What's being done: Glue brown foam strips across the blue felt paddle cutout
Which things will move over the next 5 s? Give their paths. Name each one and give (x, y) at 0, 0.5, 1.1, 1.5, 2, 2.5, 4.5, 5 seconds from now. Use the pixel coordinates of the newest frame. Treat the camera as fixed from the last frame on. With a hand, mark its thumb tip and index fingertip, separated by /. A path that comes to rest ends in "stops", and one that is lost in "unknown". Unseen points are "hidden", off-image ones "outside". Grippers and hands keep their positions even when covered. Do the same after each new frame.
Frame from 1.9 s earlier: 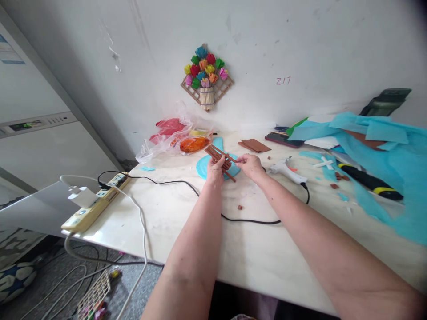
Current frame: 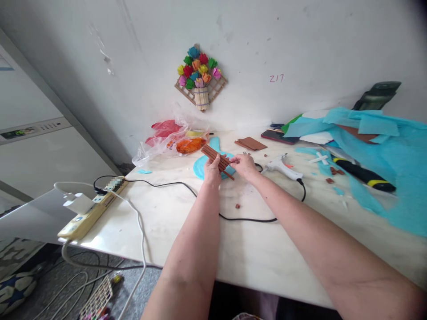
bunch of brown foam strips: (215, 157) (210, 158) (209, 158) (207, 158) (197, 159) (198, 158) hidden (206, 158)
black-handled scissors: (258, 167) (247, 164) (250, 161) (238, 148) (221, 167) (215, 169) (220, 170) (221, 167)
left hand: (221, 153)/(220, 155) (214, 153)/(213, 154) (213, 153)/(212, 153) (210, 153)/(210, 153) (200, 155)/(198, 155) (202, 154)/(202, 154) unknown
right hand: (230, 164)/(228, 163) (243, 166)/(244, 162) (250, 166)/(250, 162) (237, 157)/(236, 149) (217, 155)/(219, 167) (209, 160)/(215, 170) (211, 161)/(216, 169) (211, 162)/(217, 168)

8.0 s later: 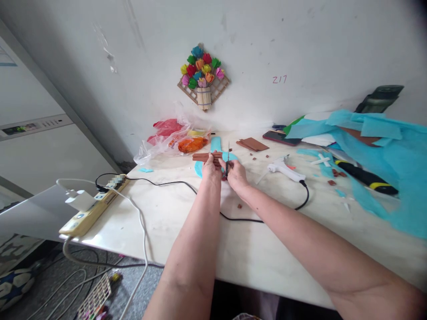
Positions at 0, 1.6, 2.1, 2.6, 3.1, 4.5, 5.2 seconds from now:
bunch of brown foam strips: (207, 157) (229, 153) (236, 159) (235, 164) (239, 164) (240, 156) (200, 150)
black-handled scissors: (228, 163) (255, 166) (255, 166) (255, 166) (255, 166) (255, 166) (257, 158)
left hand: (211, 153)/(211, 150) (236, 153)/(235, 150) (245, 163)/(245, 161) (246, 170)/(246, 166) (248, 167)/(248, 172) (250, 160)/(243, 165) (205, 151)/(206, 156)
right hand: (220, 158)/(224, 164) (240, 152)/(238, 153) (233, 156)/(230, 157) (233, 167)/(229, 164) (235, 163)/(231, 160) (233, 150)/(232, 155) (247, 167)/(245, 165)

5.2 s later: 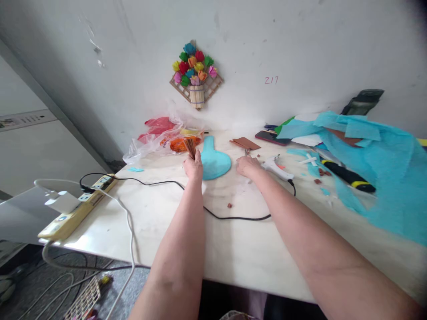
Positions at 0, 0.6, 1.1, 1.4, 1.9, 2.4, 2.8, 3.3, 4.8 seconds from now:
bunch of brown foam strips: (191, 149) (187, 153) (190, 155) (197, 143) (215, 158) (207, 157) (206, 156) (196, 153) (199, 158)
black-handled scissors: (248, 158) (259, 156) stops
blue felt paddle cutout: (211, 162) (213, 163) (220, 170) stops
brown foam strip: hidden hidden hidden hidden (219, 160) (216, 166) (215, 167) (216, 169) (216, 176)
left hand: (197, 150)/(198, 155) (193, 154)/(194, 160) (195, 156)/(194, 162) (203, 148)/(199, 153) (221, 164)/(215, 168) (214, 162)/(212, 164) (214, 162)/(212, 162) (205, 156)/(201, 160) (208, 163)/(205, 164)
right hand: (238, 167)/(236, 165) (240, 162)/(240, 159) (239, 157)/(243, 158) (236, 156)/(237, 158) (225, 154)/(225, 154) (226, 162)/(227, 157) (224, 167)/(224, 163) (226, 167)/(228, 165) (230, 175)/(229, 174)

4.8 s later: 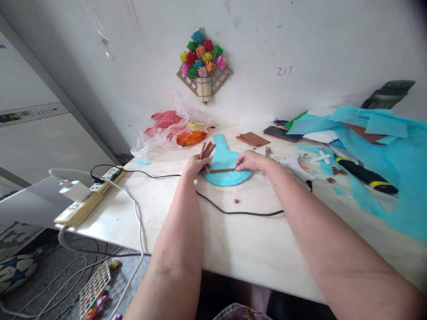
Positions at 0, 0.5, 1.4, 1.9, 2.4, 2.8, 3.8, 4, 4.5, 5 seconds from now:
bunch of brown foam strips: (206, 152) (206, 153) (208, 153) (210, 155) (210, 153) (210, 149) (203, 148) (204, 149) (189, 147) (196, 150)
brown foam strip: hidden hidden hidden hidden hidden hidden (224, 152) (224, 156) (226, 152) (224, 162)
left hand: (214, 157)/(211, 159) (214, 158)/(210, 160) (217, 162)/(212, 160) (217, 166)/(211, 163) (217, 161)/(215, 157) (215, 154)/(214, 159) (212, 155)/(211, 155) (213, 158)/(212, 156) (200, 150)/(196, 153) unknown
right hand: (237, 170)/(236, 169) (236, 169)/(236, 168) (237, 172)/(236, 170) (237, 171)/(236, 170) (236, 166)/(236, 166) (233, 153)/(234, 156) (236, 149)/(237, 148) (236, 154)/(237, 151) (239, 151)/(241, 150) (235, 158)/(238, 157)

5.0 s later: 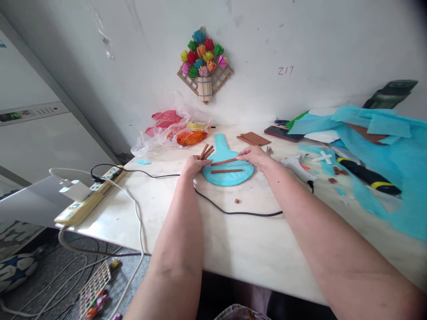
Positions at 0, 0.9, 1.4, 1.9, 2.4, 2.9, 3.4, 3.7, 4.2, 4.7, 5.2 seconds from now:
bunch of brown foam strips: (197, 150) (207, 154) (205, 153) (204, 152) (202, 151) (200, 143) (213, 149) (210, 148) (199, 146) stops
right hand: (236, 158)/(238, 157) (237, 164)/(238, 162) (237, 165)/(237, 164) (236, 163)/(237, 162) (237, 161)/(237, 161) (238, 155)/(239, 156) (226, 146)/(226, 145) (228, 147)/(230, 148) (231, 146)/(235, 145) (231, 146)/(232, 145) (232, 146)/(235, 148)

